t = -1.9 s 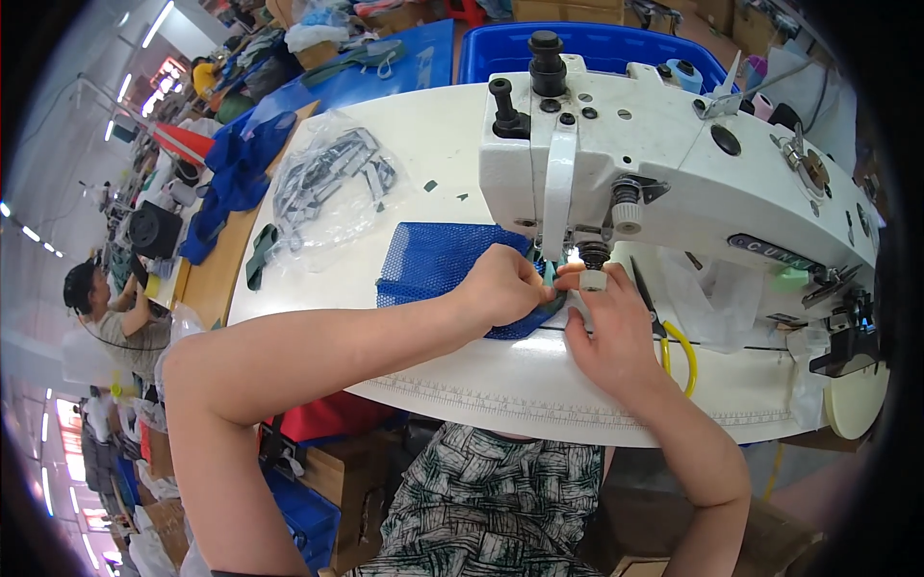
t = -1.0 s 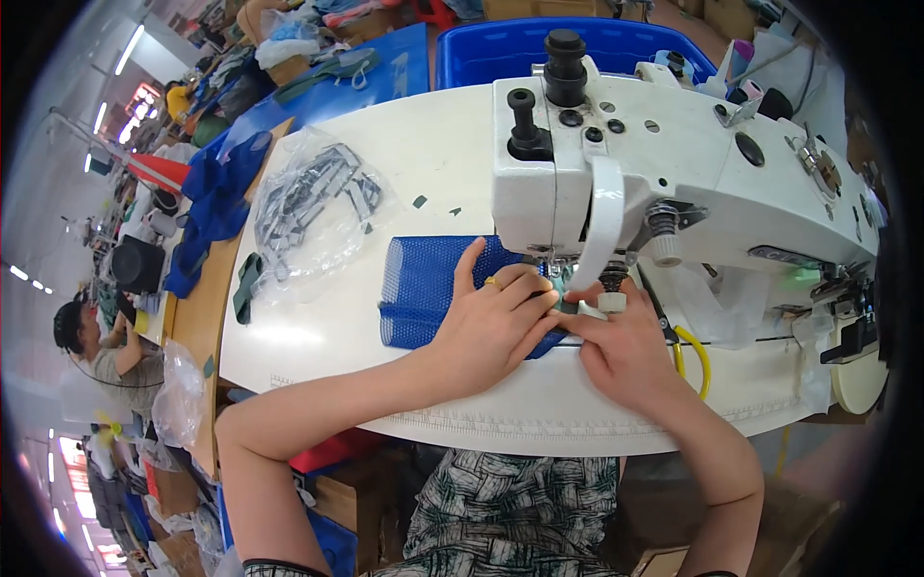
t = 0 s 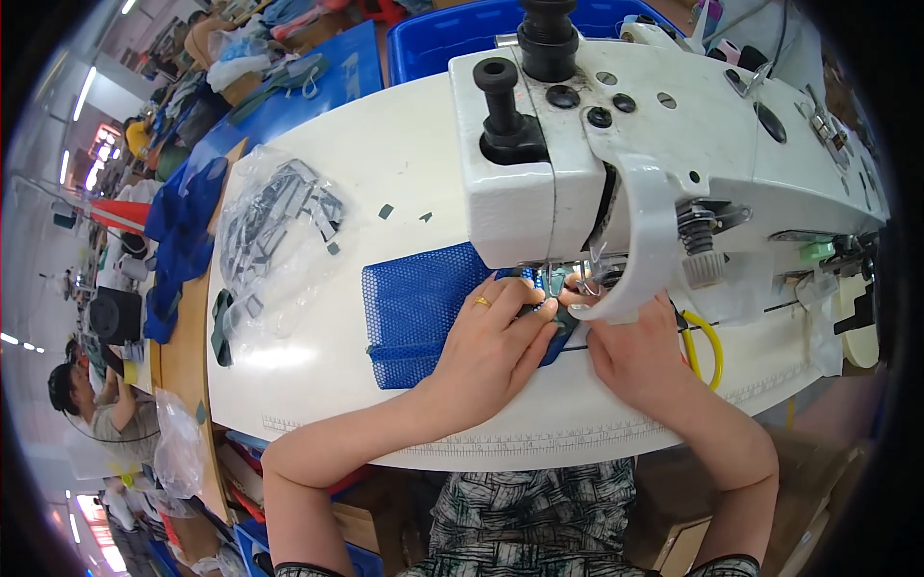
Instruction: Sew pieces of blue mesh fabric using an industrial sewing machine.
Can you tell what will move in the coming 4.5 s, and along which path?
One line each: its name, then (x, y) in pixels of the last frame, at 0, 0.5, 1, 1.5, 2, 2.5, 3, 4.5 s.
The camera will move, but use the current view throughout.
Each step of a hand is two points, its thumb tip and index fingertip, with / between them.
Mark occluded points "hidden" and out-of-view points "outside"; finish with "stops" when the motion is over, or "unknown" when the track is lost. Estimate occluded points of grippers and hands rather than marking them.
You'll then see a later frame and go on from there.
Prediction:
left hand: (547, 335)/(549, 312) (547, 333)/(538, 310) (547, 379)/(538, 365) (542, 292)/(533, 307) (541, 290)/(528, 303) (548, 325)/(533, 338) (547, 352)/(541, 311) (560, 399)/(578, 365)
right hand: (595, 333)/(577, 305) (595, 329)/(583, 307) (566, 368)/(557, 350) (564, 356)/(552, 334) (567, 352)/(556, 335) (579, 335)/(553, 294) (584, 351)/(557, 334) (581, 357)/(563, 326)

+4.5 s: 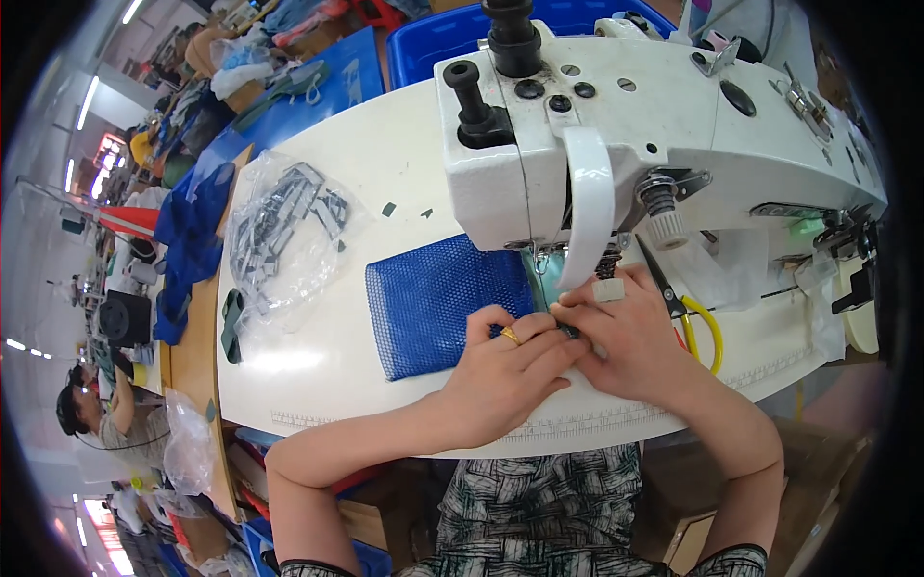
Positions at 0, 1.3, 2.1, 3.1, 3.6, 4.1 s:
blue mesh fabric piece with green binding: (450, 300) (437, 297) (437, 306) (428, 292) (439, 290) (438, 301)
left hand: (561, 387)/(578, 352) (544, 294)/(527, 307) (544, 325)/(543, 305) (511, 358)/(517, 342) (547, 298)/(518, 310) (543, 293)/(538, 302)
right hand: (582, 346)/(563, 315) (574, 333)/(567, 313) (583, 340)/(557, 315) (577, 334)/(552, 293) (567, 346)/(552, 324) (573, 340)/(559, 318)

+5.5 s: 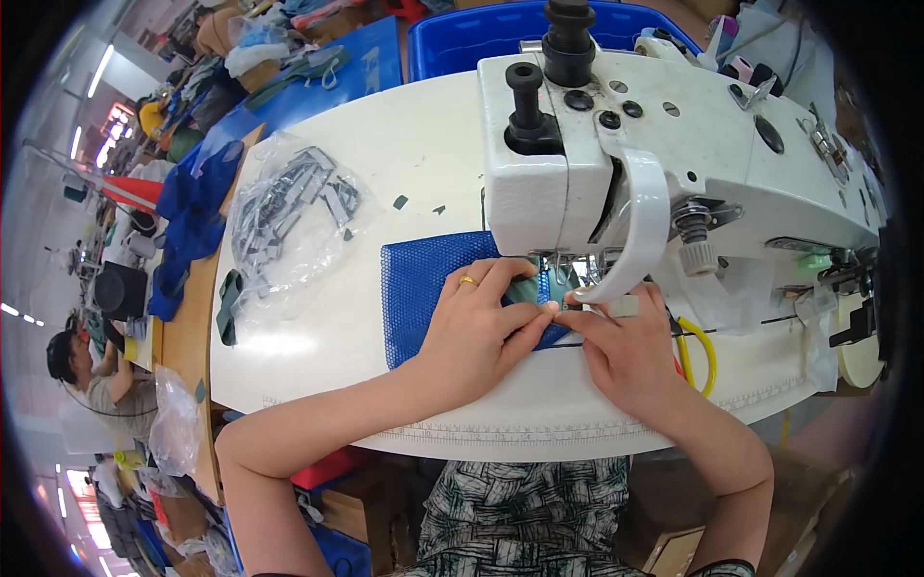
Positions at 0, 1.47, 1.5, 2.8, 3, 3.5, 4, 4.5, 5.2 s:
left hand: (543, 327)/(539, 316) (546, 302)/(530, 308) (549, 302)/(531, 308) (550, 303)/(539, 317) (555, 320)/(544, 336) (544, 335)/(550, 306) (544, 342)/(545, 320) (537, 334)/(537, 309) (529, 330)/(553, 303)
right hand: (591, 341)/(563, 313) (571, 352)/(557, 328) (571, 350)/(557, 327) (582, 332)/(568, 287) (578, 338)/(558, 287) (587, 350)/(564, 330) (594, 338)/(559, 293) (590, 334)/(559, 305) (584, 342)/(561, 319)

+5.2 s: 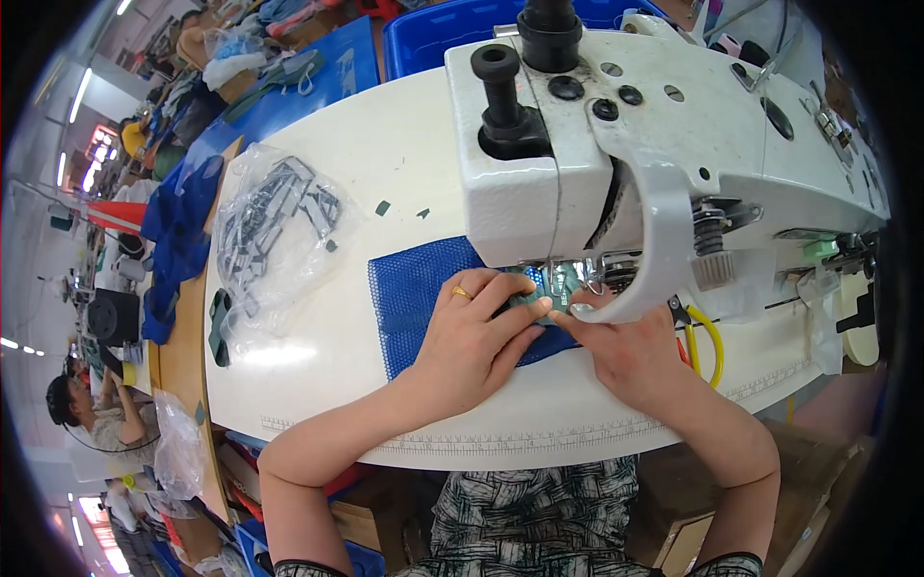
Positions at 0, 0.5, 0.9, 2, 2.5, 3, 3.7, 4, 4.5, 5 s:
left hand: (525, 332)/(549, 303) (520, 323)/(544, 296) (516, 318)/(535, 297) (548, 288)/(537, 301) (536, 282)/(532, 299) (544, 296)/(532, 309) (534, 320)/(532, 307) (528, 323)/(533, 303) (537, 326)/(541, 311) (535, 315)/(535, 301)
right hand: (583, 341)/(558, 319) (590, 336)/(557, 313) (591, 332)/(557, 309) (572, 358)/(557, 338) (576, 341)/(562, 317) (575, 343)/(571, 324) (579, 335)/(552, 301) (582, 335)/(552, 304) (583, 342)/(557, 326) (588, 339)/(557, 311)

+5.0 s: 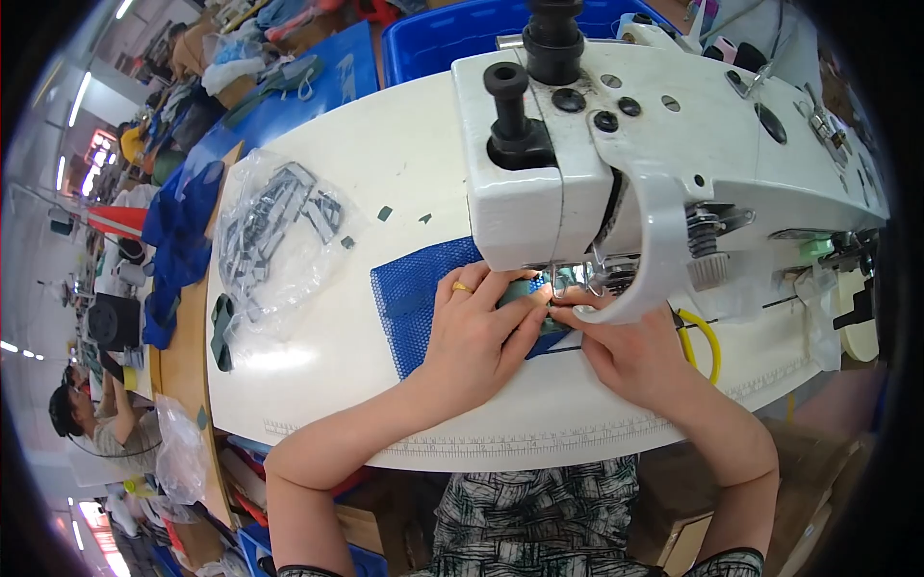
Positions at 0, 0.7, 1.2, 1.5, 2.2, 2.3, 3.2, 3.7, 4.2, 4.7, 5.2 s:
blue mesh fabric piece with green binding: (437, 300) (451, 320) (442, 316) (444, 319) (446, 318) (440, 317) (439, 304) (434, 298) (441, 290) (456, 307) (444, 321)
left hand: (536, 318)/(535, 305) (563, 391)/(547, 389) (553, 302)/(541, 310) (548, 310)/(535, 316) (567, 338)/(544, 333) (554, 340)/(537, 334) (532, 329)/(540, 306) (548, 372)/(540, 307) (512, 354)/(519, 311) (522, 361)/(520, 327) (551, 303)/(535, 316)
right hand: (588, 341)/(557, 314) (572, 366)/(558, 353) (563, 354)/(558, 346) (577, 349)/(562, 326) (580, 343)/(562, 308) (580, 344)/(563, 312) (577, 354)/(559, 332) (574, 353)/(557, 329) (575, 342)/(562, 321) (564, 363)/(557, 344) (568, 353)/(562, 342)

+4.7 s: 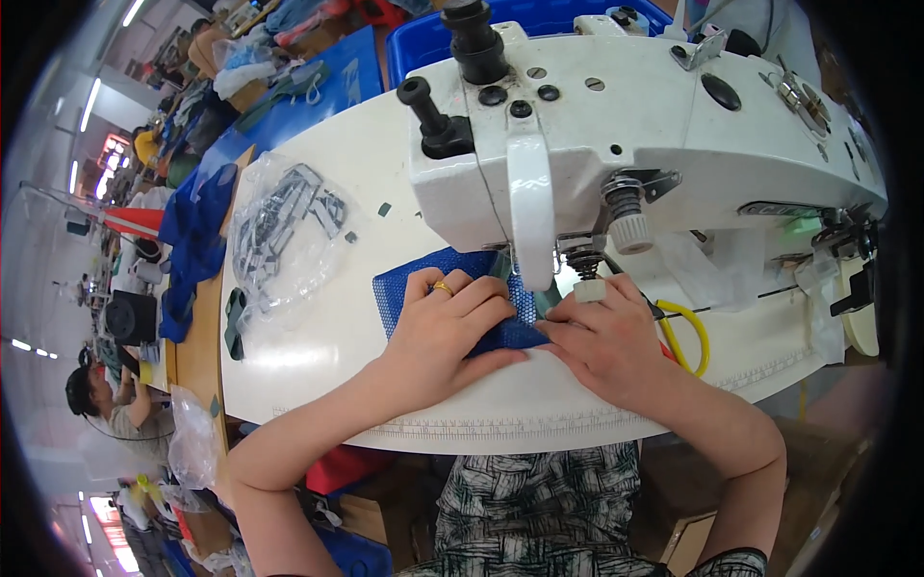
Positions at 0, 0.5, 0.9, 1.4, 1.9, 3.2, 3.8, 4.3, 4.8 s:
blue mesh fabric piece with green binding: (448, 296) (437, 309) (439, 314) (437, 308) (436, 298) (431, 294) stops
left hand: (510, 347)/(507, 314) (541, 292)/(527, 306) (545, 312)/(529, 315) (556, 324)/(537, 339) (510, 347)/(523, 338) (496, 346)/(531, 303) (495, 347)/(534, 292) (497, 342)/(538, 300) (497, 333)/(532, 298)
right hand: (553, 351)/(545, 332) (555, 340)/(547, 328) (573, 324)/(565, 305) (574, 324)/(553, 291) (569, 342)/(541, 307) (555, 339)/(548, 290) (561, 339)/(546, 318) (572, 341)/(545, 315) (569, 336)/(552, 309)

